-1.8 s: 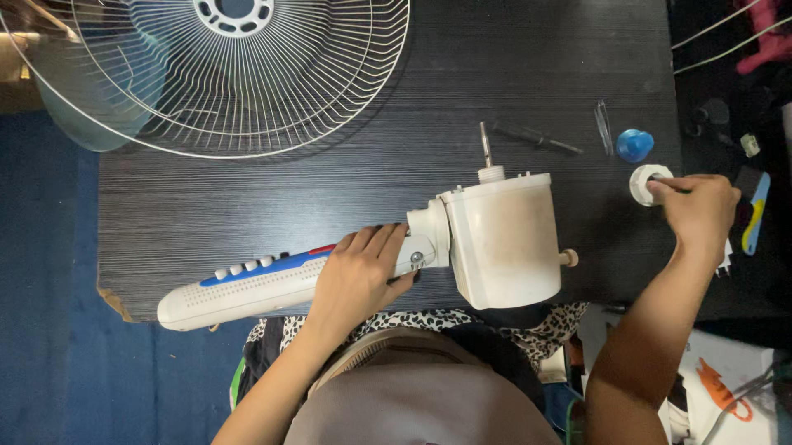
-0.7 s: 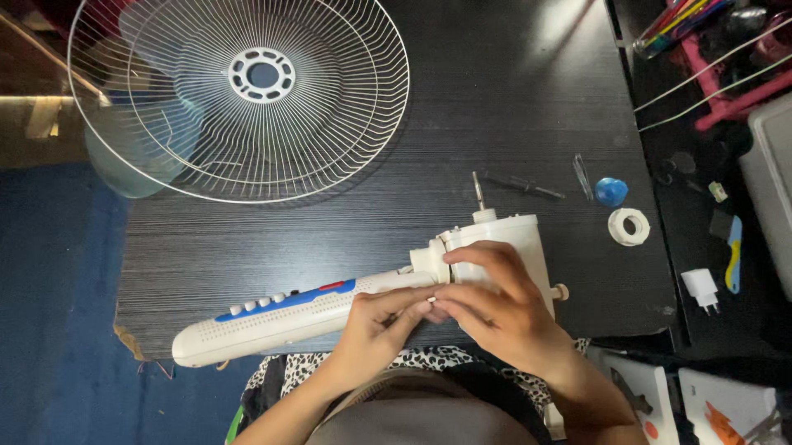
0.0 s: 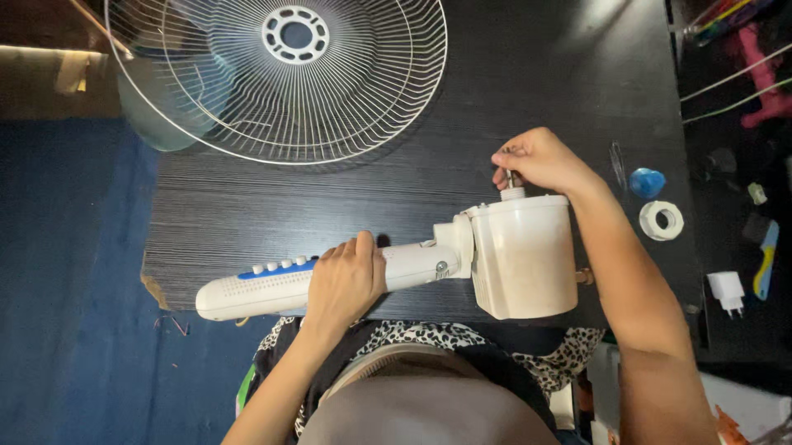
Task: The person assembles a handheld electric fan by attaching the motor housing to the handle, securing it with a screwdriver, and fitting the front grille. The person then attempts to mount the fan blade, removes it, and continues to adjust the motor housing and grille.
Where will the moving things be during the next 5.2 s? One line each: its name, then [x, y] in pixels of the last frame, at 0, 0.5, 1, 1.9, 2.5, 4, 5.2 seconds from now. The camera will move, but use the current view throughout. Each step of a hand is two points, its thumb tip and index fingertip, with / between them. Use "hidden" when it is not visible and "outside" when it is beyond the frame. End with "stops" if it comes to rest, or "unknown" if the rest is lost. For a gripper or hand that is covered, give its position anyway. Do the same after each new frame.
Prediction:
white fan motor housing with handle: [439, 260] [404, 220] [390, 217] [391, 225] [392, 227] [400, 213] [397, 212]
black screwdriver: [567, 174] [567, 174] [567, 174] [567, 174] [567, 174] [554, 163] [576, 227]
left hand: [376, 250]/[367, 255] [346, 245]/[340, 237] [356, 217]/[353, 205] [378, 198]/[380, 198] [379, 201]/[385, 204] [399, 234]/[381, 206] [399, 251]/[378, 198]
right hand: [494, 158]/[492, 167] [493, 116]/[487, 118] [494, 123]/[488, 118] [488, 131]/[482, 130] [485, 134]/[478, 133] [549, 159]/[546, 155] [560, 215]/[589, 205]

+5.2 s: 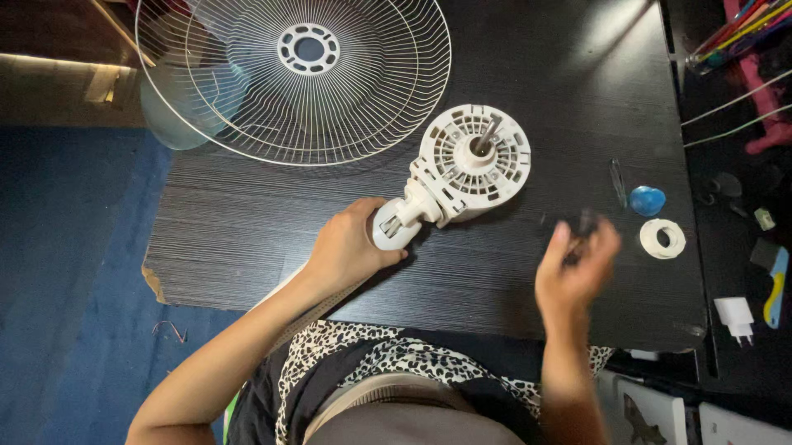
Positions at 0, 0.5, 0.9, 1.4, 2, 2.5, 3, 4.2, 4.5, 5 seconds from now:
black screwdriver: [577, 237] [462, 284] [456, 283] [456, 282] [443, 280] [446, 278] [449, 276] [442, 279] stops
right hand: [562, 228]/[590, 219] [475, 306]/[495, 300] [469, 306]/[488, 300] [464, 306]/[484, 303] [461, 293]/[436, 294] [461, 281]/[441, 293] [451, 288]/[458, 280] [450, 294]/[448, 270] [440, 305]/[441, 278] [450, 280]/[429, 285]

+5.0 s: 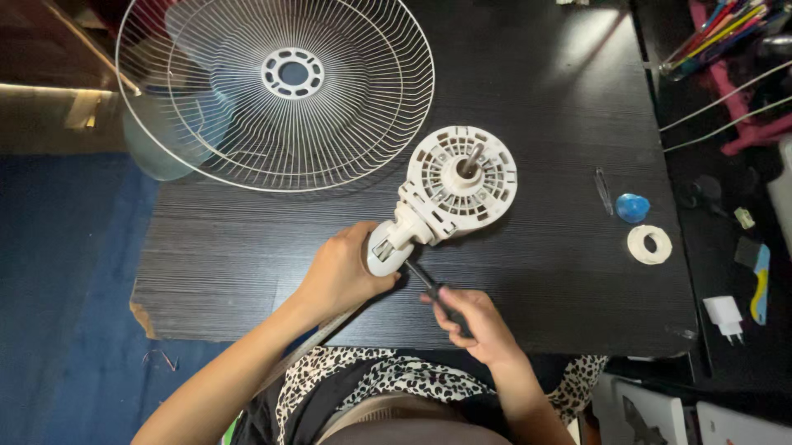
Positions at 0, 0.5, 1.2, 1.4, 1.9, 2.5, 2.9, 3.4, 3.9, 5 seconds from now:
right hand: [443, 289]/[423, 296] [439, 287]/[423, 297] [427, 301]/[432, 286] [435, 284]/[418, 291] [437, 281]/[418, 294] [434, 296]/[435, 274] [445, 283]/[435, 280] [444, 288]/[430, 294] [433, 286]/[416, 287] [423, 292]/[420, 263]

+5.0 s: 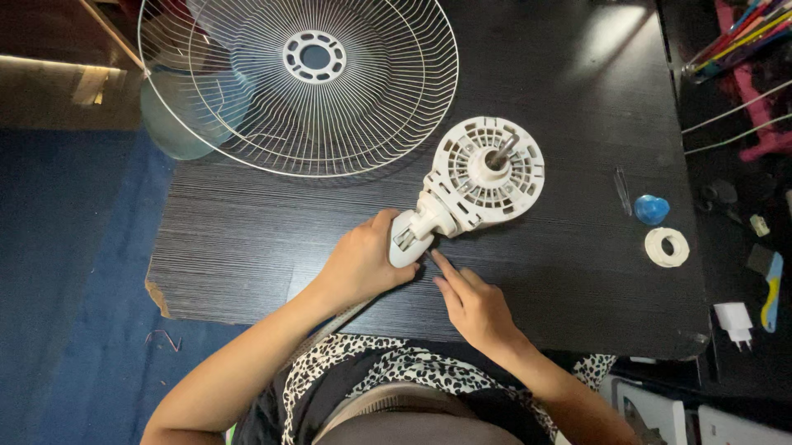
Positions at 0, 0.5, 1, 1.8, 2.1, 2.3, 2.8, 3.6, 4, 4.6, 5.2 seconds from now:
white fan motor housing with handle: [415, 231] [417, 231] [394, 235] [374, 216] [381, 214] [381, 215] [378, 229] [359, 233] stops
black screwdriver: [448, 274] [452, 274] [513, 280] [571, 181] [566, 176] stops
round white wire fan grille: [314, 57] [314, 57] [314, 57] [314, 57] [314, 57] [314, 57] [314, 57] [300, 61] [351, 19] [487, 207] [474, 204]
left hand: [414, 266]/[401, 218] [415, 266]/[402, 217] [384, 286]/[399, 208] [366, 248]/[384, 186] [401, 263]/[381, 170] [437, 267]/[416, 149] [461, 282]/[448, 162] [242, 152]/[238, 142] [200, 163]/[201, 128] [176, 231]/[219, 172] [211, 211]/[259, 180]
right hand: [437, 282]/[435, 253] [444, 276]/[431, 252] [512, 297]/[507, 264] [573, 191]/[588, 175] [568, 192]/[597, 167] [563, 194]/[596, 166] [579, 193]/[598, 167] [560, 190]/[590, 162] [570, 177]/[606, 150] outside [738, 250]/[769, 196]

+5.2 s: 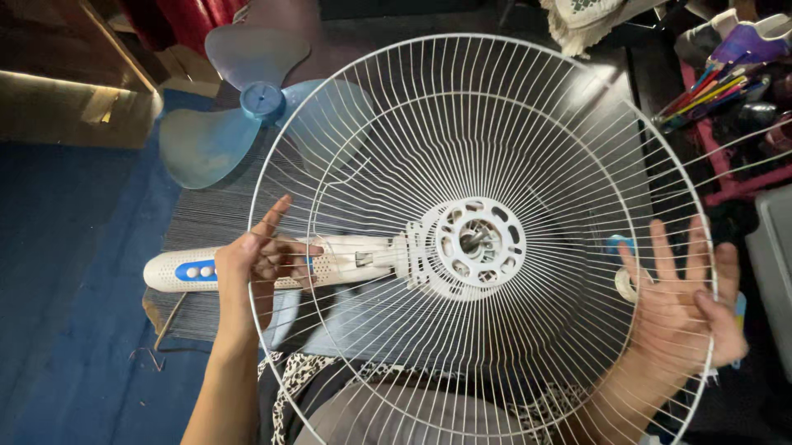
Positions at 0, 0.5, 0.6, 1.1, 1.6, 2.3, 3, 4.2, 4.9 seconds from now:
white plastic ring nut: [631, 283] [631, 283] [631, 283] [631, 283] [631, 283] [647, 287] [519, 219] [486, 248] [484, 249]
left hand: [250, 233]/[287, 206] [277, 239]/[300, 211] [287, 248]/[305, 211] [282, 254]/[299, 215] [281, 246]/[278, 195] [262, 242]/[257, 191] [437, 270]/[456, 182] [423, 280]/[461, 213] unknown
right hand: [698, 294]/[721, 250] [668, 293]/[684, 254] [665, 295]/[684, 255] [667, 285]/[678, 252] [660, 299]/[668, 269] [640, 285]/[664, 278] [519, 260]/[533, 166] [483, 283]/[484, 226] [480, 285]/[482, 227]

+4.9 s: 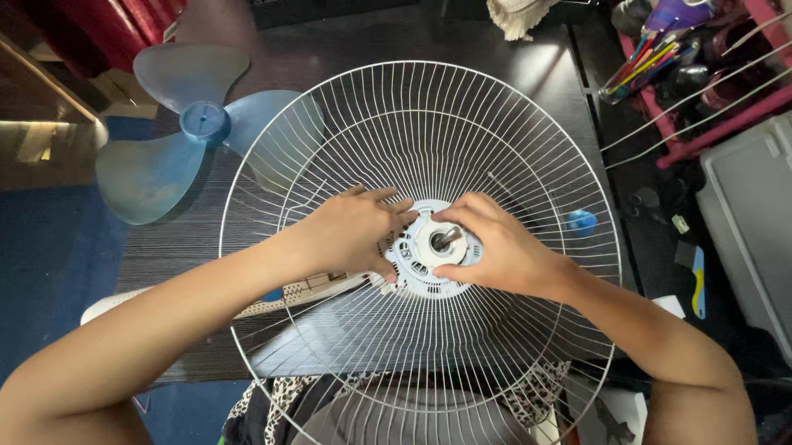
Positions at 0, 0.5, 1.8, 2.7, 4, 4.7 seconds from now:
right hand: [443, 279]/[437, 222] [427, 274]/[445, 218] [427, 277]/[462, 227] [448, 299]/[422, 220] [449, 300]/[421, 203] [428, 289]/[443, 221]

